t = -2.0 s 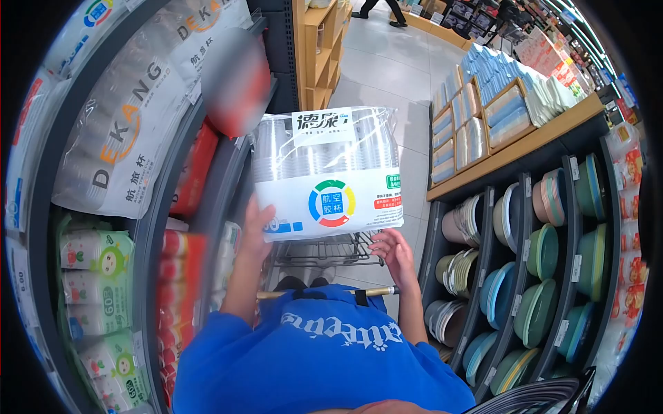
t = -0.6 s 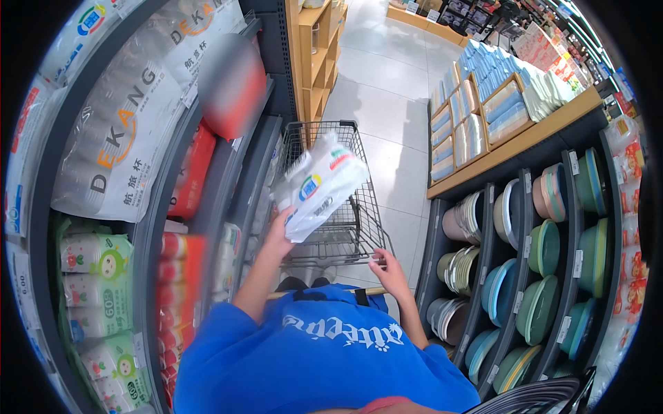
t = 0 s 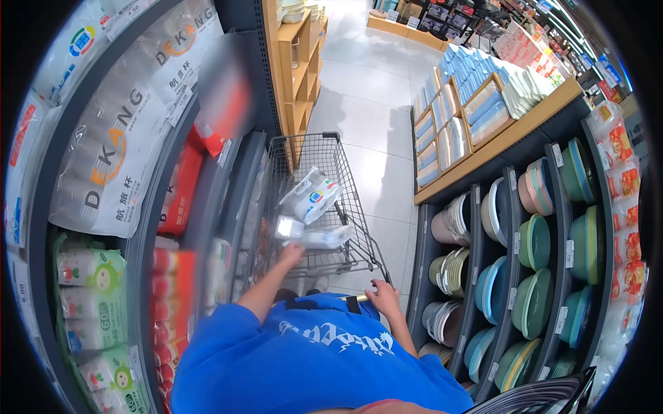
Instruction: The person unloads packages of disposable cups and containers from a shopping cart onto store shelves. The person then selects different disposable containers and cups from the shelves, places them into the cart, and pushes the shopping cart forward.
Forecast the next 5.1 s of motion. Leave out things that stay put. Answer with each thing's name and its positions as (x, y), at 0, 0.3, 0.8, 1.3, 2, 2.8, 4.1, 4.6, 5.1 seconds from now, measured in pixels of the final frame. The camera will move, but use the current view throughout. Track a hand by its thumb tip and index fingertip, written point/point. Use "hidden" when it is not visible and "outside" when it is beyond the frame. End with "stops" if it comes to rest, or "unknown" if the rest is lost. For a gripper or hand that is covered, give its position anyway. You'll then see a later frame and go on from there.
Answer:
white and clear pack of plastic cups: (321, 237) (304, 386) stops
wire shopping cart: (319, 209) (321, 209) (320, 216) (294, 244) (271, 304) (286, 363) outside outside outside
left hand: (303, 249)/(300, 249) (295, 253)/(293, 253) (303, 265)/(297, 267) (275, 296)/(271, 288) (256, 341)/(251, 335) (256, 378)/(255, 376) outside outside outside
right hand: (367, 291)/(373, 282) (380, 276)/(381, 278) (368, 276)/(375, 278) (356, 298)/(365, 279) (335, 355)/(350, 346) (335, 393)/(348, 383) outside outside outside

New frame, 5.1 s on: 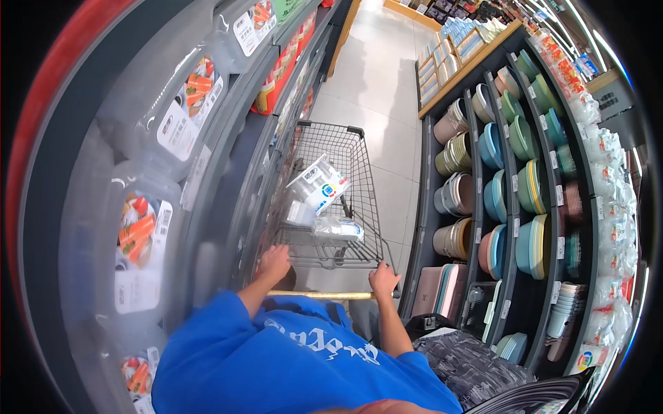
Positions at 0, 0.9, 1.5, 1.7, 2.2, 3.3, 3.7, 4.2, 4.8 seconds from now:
wire shopping cart: (329, 197) (316, 246) (321, 237) (322, 230) (327, 218) (339, 167) (343, 150) (356, 124) (368, 111)
left hand: (284, 260)/(286, 255) (275, 298)/(274, 295) (287, 294)/(283, 288) (288, 283)/(285, 276) (288, 276)/(286, 273) (303, 217)/(301, 214) (306, 197)/(309, 194) (315, 161)/(313, 160) (329, 135)/(317, 147)
right hand: (374, 272)/(385, 264) (359, 312)/(369, 305) (363, 303)/(374, 293) (366, 297)/(377, 285) (371, 292)/(379, 282) (384, 239)/(390, 233) (381, 221)/(393, 214) (391, 183)/(400, 178) (404, 163)/(409, 159)

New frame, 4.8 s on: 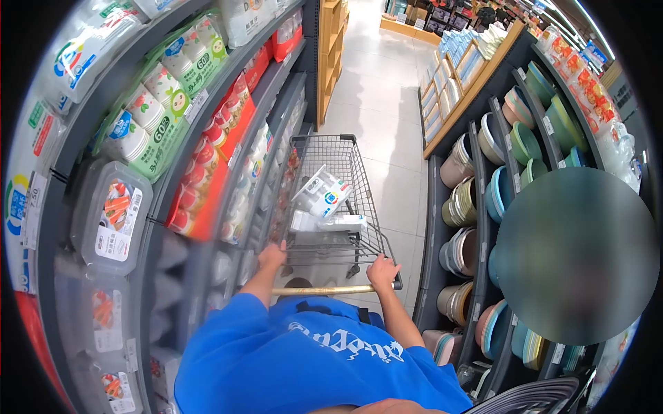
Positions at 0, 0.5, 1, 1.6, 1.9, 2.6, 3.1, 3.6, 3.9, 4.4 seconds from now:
wire shopping cart: (329, 203) (335, 194) (336, 174) (334, 142) (333, 129) (332, 113) (337, 104) (344, 97) stops
left hand: (284, 241)/(276, 251) (287, 228)/(283, 241) (294, 208)/(289, 218) (298, 185)/(293, 193) (300, 164)/(296, 172) (301, 150)/(296, 153) (303, 137)/(299, 142) (310, 131)/(309, 134) (317, 127)/(314, 131) (317, 128)/(314, 132)
right hand: (374, 265)/(382, 259) (380, 255)/(388, 248) (383, 234)/(391, 227) (383, 201)/(389, 195) (382, 185)/(387, 180) (372, 164)/(385, 158) (375, 152)/(386, 148) (382, 145)/(390, 136) (388, 140)/(396, 132) (389, 141)/(396, 132)

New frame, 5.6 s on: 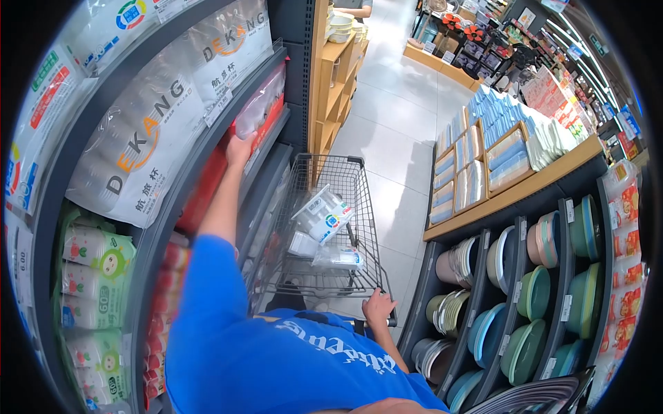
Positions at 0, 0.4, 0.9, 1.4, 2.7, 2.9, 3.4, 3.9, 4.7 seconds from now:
wire shopping cart: (328, 227) (327, 224) (323, 224) (343, 289) stops
red pack of plastic cups: (260, 109) (258, 112) (265, 142) (306, 209) (327, 242) (301, 262) (296, 249) (368, 217) (378, 219)
left hand: (255, 133)/(240, 139) (257, 140)/(242, 142) (260, 167)/(242, 151) (240, 218)/(243, 195) (305, 231)/(310, 218) (304, 243)/(317, 234) (290, 242)/(307, 234) (269, 219)/(299, 215) (287, 227)/(298, 236)
right hand: (366, 302)/(378, 292) (365, 303)/(377, 292) (361, 301)/(375, 291) (404, 264)/(393, 237) (358, 319)/(354, 267) (333, 290)/(346, 256) (351, 298)/(346, 274) (407, 281)/(407, 256) (418, 275)/(415, 258)

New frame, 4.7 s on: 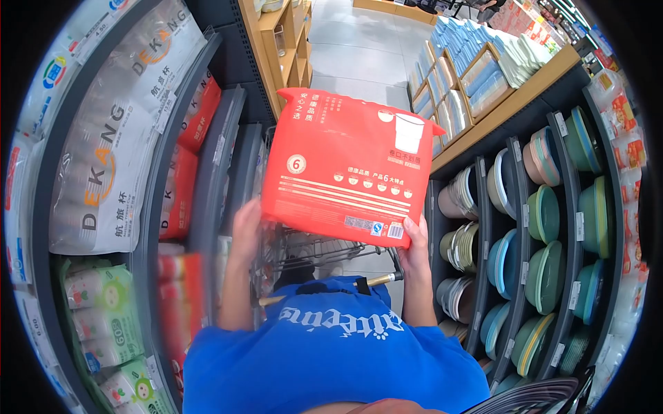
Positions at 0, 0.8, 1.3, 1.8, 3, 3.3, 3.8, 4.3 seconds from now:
wire shopping cart: (316, 250) (316, 250) (316, 250) (316, 250) (316, 250) (316, 250) (258, 186) (289, 214)
red pack of plastic cups: (350, 169) (354, 166) (354, 168) (350, 168) (344, 185) (337, 215) (313, 181) (315, 178)
left hand: (258, 203)/(272, 209) (258, 201)/(272, 211) (257, 206)/(267, 217) (255, 206)/(262, 221) (269, 229)/(269, 240) (277, 281)/(273, 286) (279, 278)/(276, 282) (284, 269)/(281, 273)
right hand: (407, 218)/(402, 200) (425, 215)/(408, 200) (426, 216)/(407, 201) unknown

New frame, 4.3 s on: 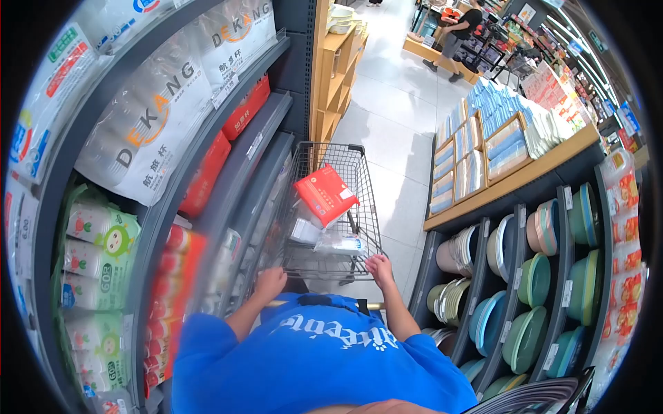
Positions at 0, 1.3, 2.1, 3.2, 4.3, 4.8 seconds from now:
wire shopping cart: (328, 215) (295, 291) (261, 340) (260, 409) outside outside
left hand: (283, 275)/(280, 278) (261, 309)/(258, 317) (241, 356)/(244, 353) (238, 402)/(238, 397) outside outside
right hand: (370, 256)/(371, 254) (329, 325)/(344, 317) (302, 368)/(314, 369) (300, 407)/(307, 409) outside outside

